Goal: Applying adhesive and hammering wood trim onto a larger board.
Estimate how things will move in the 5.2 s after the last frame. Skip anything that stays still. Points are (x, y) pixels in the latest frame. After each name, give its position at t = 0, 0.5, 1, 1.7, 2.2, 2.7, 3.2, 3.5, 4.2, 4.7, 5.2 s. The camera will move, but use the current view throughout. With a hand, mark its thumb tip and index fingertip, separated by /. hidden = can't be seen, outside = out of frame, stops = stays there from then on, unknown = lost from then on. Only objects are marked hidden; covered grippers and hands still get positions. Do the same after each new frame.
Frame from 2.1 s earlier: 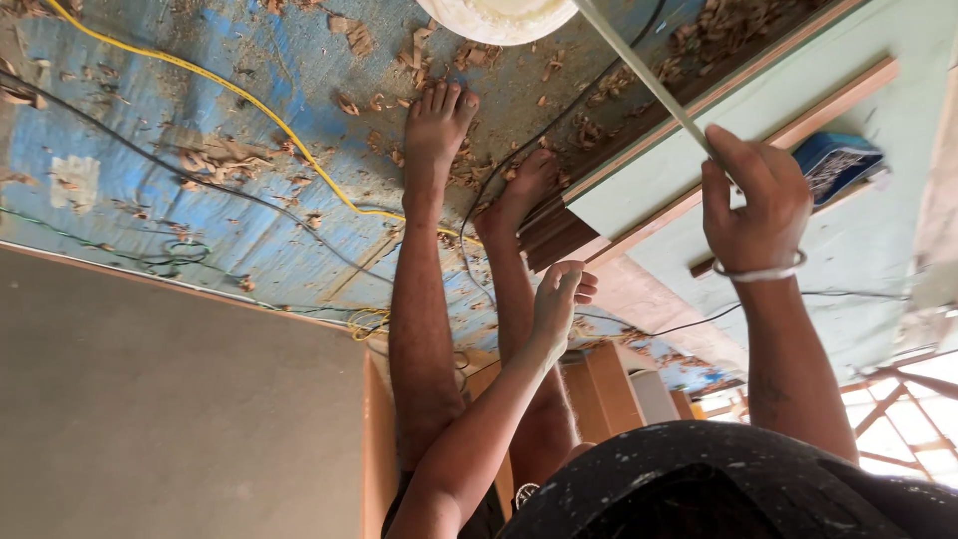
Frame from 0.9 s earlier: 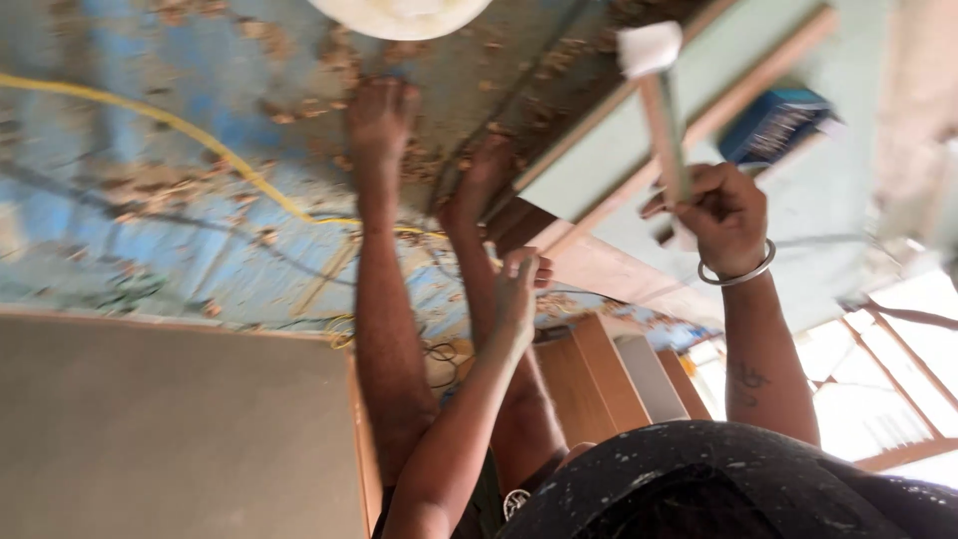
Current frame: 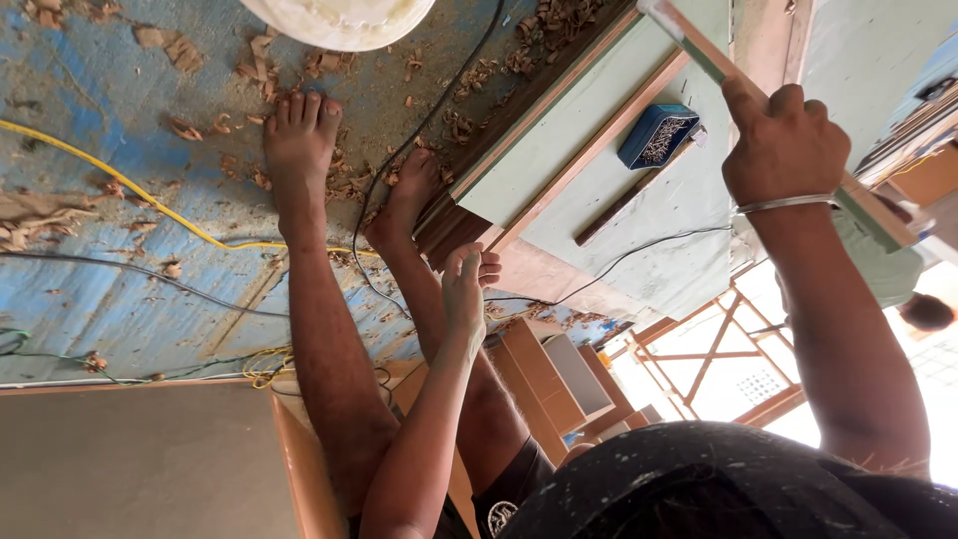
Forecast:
green-faced wooden glue spreader stick: (778, 120) (826, 73) (858, 23) (877, 56) (852, 73) (659, 105) (645, 181) (659, 169) (630, 218) (750, 136) (723, 125)
right hand: (761, 128)/(739, 91) (803, 75)/(770, 43) (821, 22)/(792, 6) (839, 51)/(816, 31) (798, 60)/(789, 4) (650, 125)/(624, 84) (642, 191)/(635, 147) (636, 174)/(633, 135) (626, 196)/(602, 169) (719, 104)/(727, 63) (693, 113)/(682, 82)

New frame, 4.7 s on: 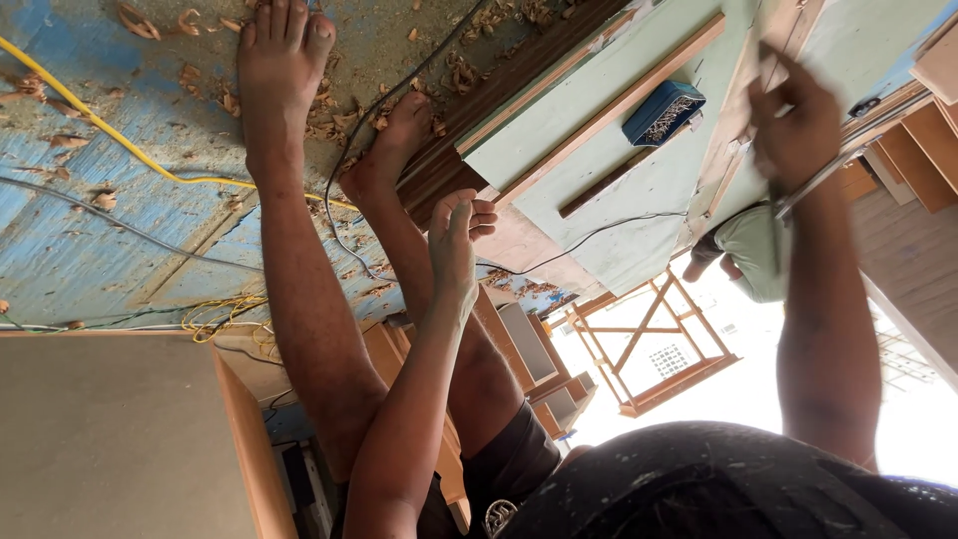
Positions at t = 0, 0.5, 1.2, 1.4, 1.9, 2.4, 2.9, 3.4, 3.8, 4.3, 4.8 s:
green-faced wooden glue spreader stick: (771, 127) (756, 112) (649, 131) (646, 196) (652, 151) (593, 162) (637, 165) (545, 216) (545, 245) (585, 209) (514, 248)
left hand: (464, 202)/(474, 194) (461, 202)/(471, 194) (461, 197)/(472, 193) (464, 197)/(474, 192) (463, 197)/(474, 193) (463, 199)/(475, 194) (463, 196)/(475, 192) (458, 198)/(469, 196) (453, 201)/(463, 197) (446, 200)/(455, 195) (435, 200)/(446, 195)
right hand: (749, 90)/(763, 47) (730, 95)/(721, 60) (644, 142)/(646, 96) (633, 184)/(629, 137) (638, 142)/(633, 106) (585, 175)/(587, 126) (613, 183)/(619, 152) (533, 212)/(525, 179) (539, 247)/(533, 195) (571, 199)/(574, 162) (498, 236)/(491, 201)

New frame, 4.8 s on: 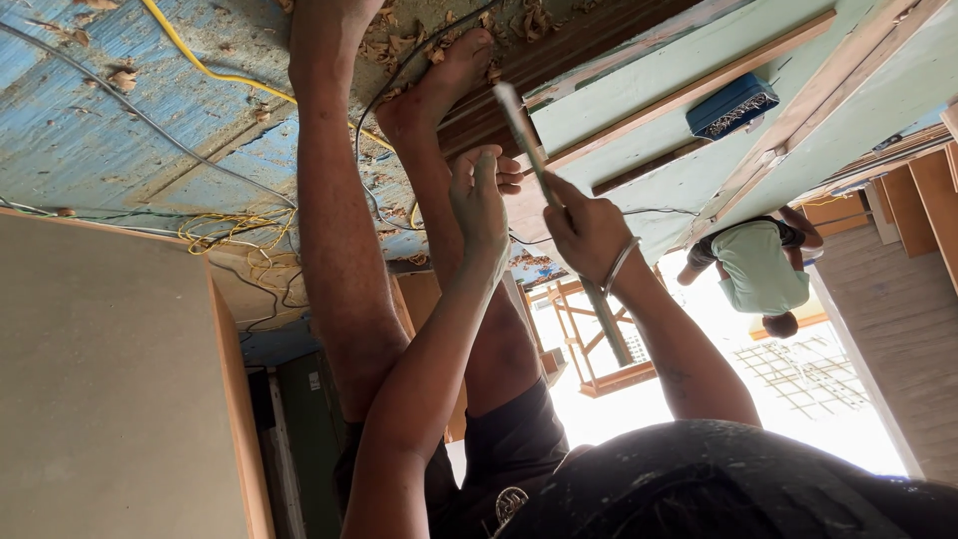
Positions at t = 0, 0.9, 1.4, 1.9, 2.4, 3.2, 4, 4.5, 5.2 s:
green-faced wooden glue spreader stick: (566, 222) (601, 182) (582, 212) (623, 213) (575, 231) (651, 141) (576, 220) (613, 208) (691, 175)
left hand: (489, 155)/(500, 151) (482, 153)/(492, 149) (482, 152)/(493, 149) (476, 148)/(487, 147) (478, 148)/(488, 146) (484, 150)/(494, 148) (482, 149)/(493, 147) (469, 151)/(480, 150) (482, 149)/(493, 151)
right hand: (553, 207)/(552, 168) (582, 215)/(584, 164) (577, 218)/(568, 167) (611, 203)/(613, 163) (563, 218)/(563, 182) (638, 149)/(652, 107) (566, 201)/(565, 158) (596, 190)/(598, 151) (687, 173)/(698, 123)

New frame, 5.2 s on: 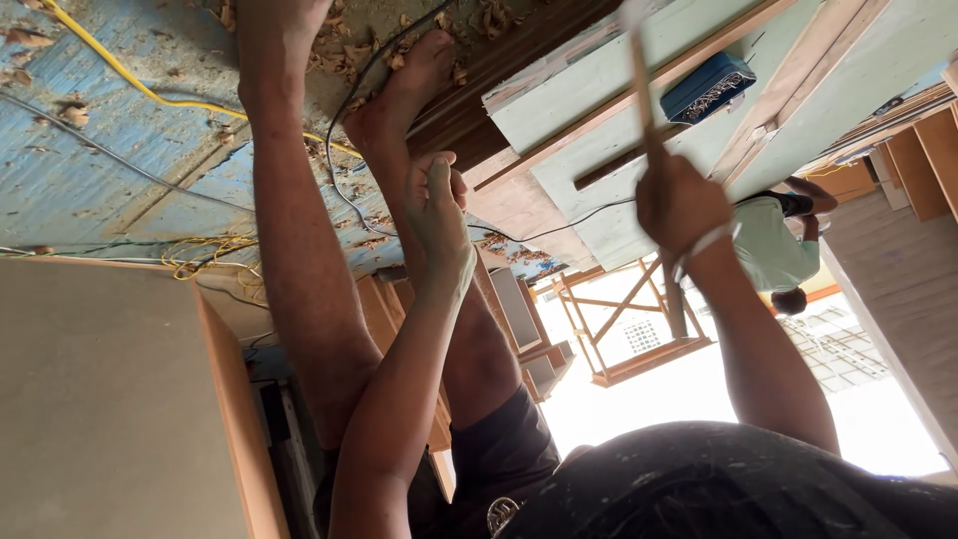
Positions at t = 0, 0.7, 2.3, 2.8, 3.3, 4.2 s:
green-faced wooden glue spreader stick: (659, 168) (670, 159) (736, 119) (723, 14) outside outside
long light wood trim strip: (629, 96) (629, 96) (629, 96) (629, 96) (629, 96) (674, 64)
left hand: (440, 159)/(453, 160) (445, 161)/(455, 160) (448, 157)/(461, 159) (460, 162)/(462, 180) (451, 160)/(459, 161) (556, 153)/(547, 128)
right hand: (654, 166)/(660, 113) (650, 161)/(644, 130) (721, 83)/(714, 50) outside outside (623, 93)/(629, 70)

